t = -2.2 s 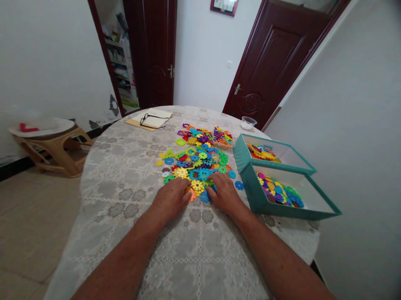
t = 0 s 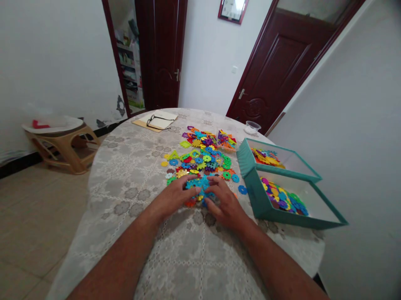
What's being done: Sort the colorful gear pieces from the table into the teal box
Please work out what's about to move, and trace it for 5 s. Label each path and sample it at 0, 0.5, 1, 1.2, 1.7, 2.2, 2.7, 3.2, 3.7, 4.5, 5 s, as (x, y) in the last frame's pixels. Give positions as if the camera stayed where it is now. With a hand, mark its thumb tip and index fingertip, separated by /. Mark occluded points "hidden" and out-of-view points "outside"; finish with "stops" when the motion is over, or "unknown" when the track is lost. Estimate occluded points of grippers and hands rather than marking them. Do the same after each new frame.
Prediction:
bunch of light blue gears: (199, 185) (199, 184) (200, 186) (202, 189) (198, 194) (203, 201) (218, 192) (272, 155) hidden hidden hidden
handful of blue, teal and yellow gears: hidden hidden hidden hidden hidden hidden hidden hidden (211, 181) (215, 184) (198, 191)
left hand: (201, 189)/(200, 178) (194, 185)/(194, 173) (198, 185)/(196, 175) (199, 187)/(200, 179) (201, 196)/(206, 182) (204, 206)/(206, 179) (204, 199)/(206, 181) (188, 184)/(192, 179) (194, 197)/(202, 188) (196, 194)/(201, 183) (198, 198)/(203, 176)
right hand: (208, 199)/(205, 193) (215, 196)/(213, 192) (218, 195)/(217, 193) (215, 198)/(214, 196) (204, 204)/(202, 197) (205, 205)/(203, 197) (228, 194)/(224, 186) (280, 148)/(280, 141) (218, 184)/(216, 173) (221, 180)/(217, 186) (204, 200)/(200, 188)

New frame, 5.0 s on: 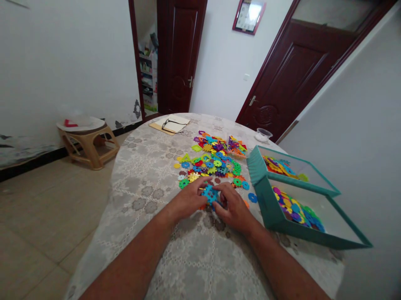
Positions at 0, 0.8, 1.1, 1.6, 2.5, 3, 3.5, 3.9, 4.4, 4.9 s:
handful of blue, teal and yellow gears: (210, 194) (178, 170) (182, 173) (184, 174) (189, 180) (191, 181) (200, 183) (194, 185) (193, 184) (199, 183)
left hand: (210, 201)/(215, 180) (181, 172)/(174, 163) (183, 175)/(178, 163) (186, 176)/(182, 164) (193, 180)/(191, 169) (193, 177)/(191, 170) (199, 178)/(196, 172) (195, 177)/(193, 170) (193, 171)/(193, 171) (199, 184)/(199, 169)
right hand: (215, 204)/(211, 191) (204, 185)/(194, 172) (200, 186)/(193, 172) (216, 192)/(222, 193) (214, 182)/(207, 176) (227, 176)/(224, 174) (210, 180)/(210, 182) (232, 170)/(227, 161) (219, 177)/(217, 168) (200, 186)/(200, 174)

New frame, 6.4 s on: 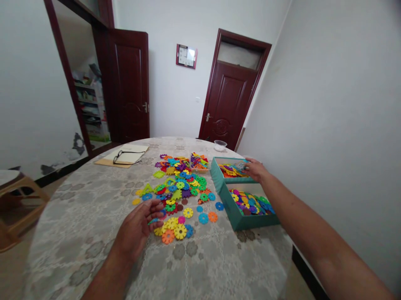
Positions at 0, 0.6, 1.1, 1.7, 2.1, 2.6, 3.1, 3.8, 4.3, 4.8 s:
left hand: (154, 202)/(158, 202) (148, 201)/(149, 201) (150, 207)/(152, 202) (166, 235)/(169, 222) (169, 239)/(172, 225) (166, 241)/(172, 223) (168, 238)/(173, 220) (161, 244)/(166, 234) (164, 242)/(171, 231) (164, 240)/(172, 229)
right hand: (242, 164)/(243, 158) (238, 169)/(235, 168) unknown

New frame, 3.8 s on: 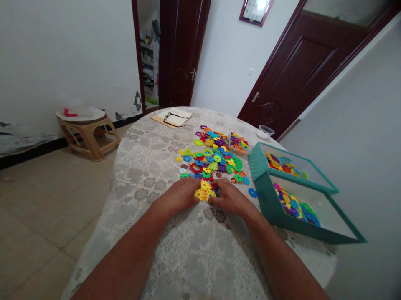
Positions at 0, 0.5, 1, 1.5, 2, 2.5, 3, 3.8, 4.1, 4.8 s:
bunch of yellow gears: (205, 192) (208, 194) (210, 192) (212, 190) (215, 190) (248, 179) (290, 197) hidden hidden hidden
stack of orange, blue and yellow gears: hidden hidden hidden hidden (245, 198) (245, 198) (245, 198) (242, 198) (241, 198) (243, 211)
left hand: (195, 199)/(199, 192) (197, 198)/(204, 193) (198, 196)/(205, 191) (205, 192)/(210, 187) (215, 186)/(211, 185) (205, 173)/(201, 173) (186, 168)/(188, 167) (184, 181)/(186, 168) (187, 180)/(186, 169) (187, 185)/(189, 182)
right hand: (212, 199)/(211, 186) (212, 201)/(212, 193) (214, 200)/(211, 195) (216, 194)/(211, 184) (212, 187)/(210, 185) (248, 176)/(242, 168) (295, 187)/(292, 180) (247, 204)/(240, 201) (243, 201)/(240, 200) (242, 212)/(242, 213)

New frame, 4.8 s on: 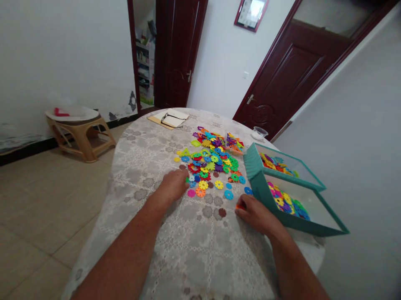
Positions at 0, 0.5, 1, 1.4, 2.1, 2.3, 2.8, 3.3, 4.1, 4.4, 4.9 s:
stack of orange, blue and yellow gears: (239, 208) (243, 212) (230, 197) (227, 198) (218, 189) (219, 190) (215, 186) (210, 186) (282, 178) hidden hidden
green gear: (187, 180) (189, 181) (189, 181) (190, 180) (191, 181) (191, 181) (195, 182) (204, 179) hidden hidden hidden
left hand: (186, 185)/(188, 182) (189, 186)/(191, 182) (188, 186)/(191, 181) (186, 185)/(191, 180) (187, 185)/(193, 184) (188, 185)/(193, 185) (198, 185)/(199, 187) (207, 182)/(209, 179) (181, 171)/(184, 167) (164, 168)/(169, 166) (200, 198)/(203, 183)
right hand: (238, 209)/(239, 210) (244, 217)/(244, 215) (232, 197)/(229, 192) (228, 200)/(230, 196) (220, 190)/(220, 185) (220, 190)/(220, 185) (217, 190)/(215, 188) (212, 188)/(209, 181) (280, 179)/(281, 174) (262, 177)/(259, 172) (214, 192)/(213, 180)

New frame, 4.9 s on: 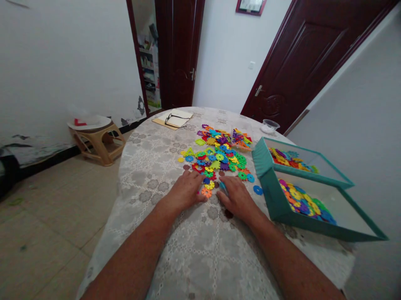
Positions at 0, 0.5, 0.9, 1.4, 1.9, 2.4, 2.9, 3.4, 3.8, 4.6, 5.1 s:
bunch of small multicolored gears: (207, 188) (207, 188) (206, 190) (207, 190) (209, 191) (211, 191) (262, 173) hidden hidden hidden hidden
blue round gear: (258, 190) (258, 190) (258, 190) (258, 190) (258, 190) (258, 190) (258, 190) (258, 190) (253, 189) (242, 186) (224, 190)
left hand: (205, 198)/(207, 183) (204, 195)/(210, 186) (204, 194)/(207, 181) (201, 193)/(203, 187) (202, 194)/(206, 188) (203, 193)/(215, 182) (203, 191)/(204, 189) (196, 195)/(203, 189) (202, 192)/(205, 186) (204, 194)/(206, 183) (206, 192)/(207, 184)
right hand: (219, 192)/(218, 180) (212, 195)/(208, 189) (226, 190)/(223, 182) (218, 194)/(218, 190) (211, 197)/(211, 192) (212, 195)/(208, 191) (265, 171)/(263, 170) (297, 175)/(293, 169) (237, 178)/(244, 171) (243, 188)/(242, 187) (219, 188)/(216, 184)

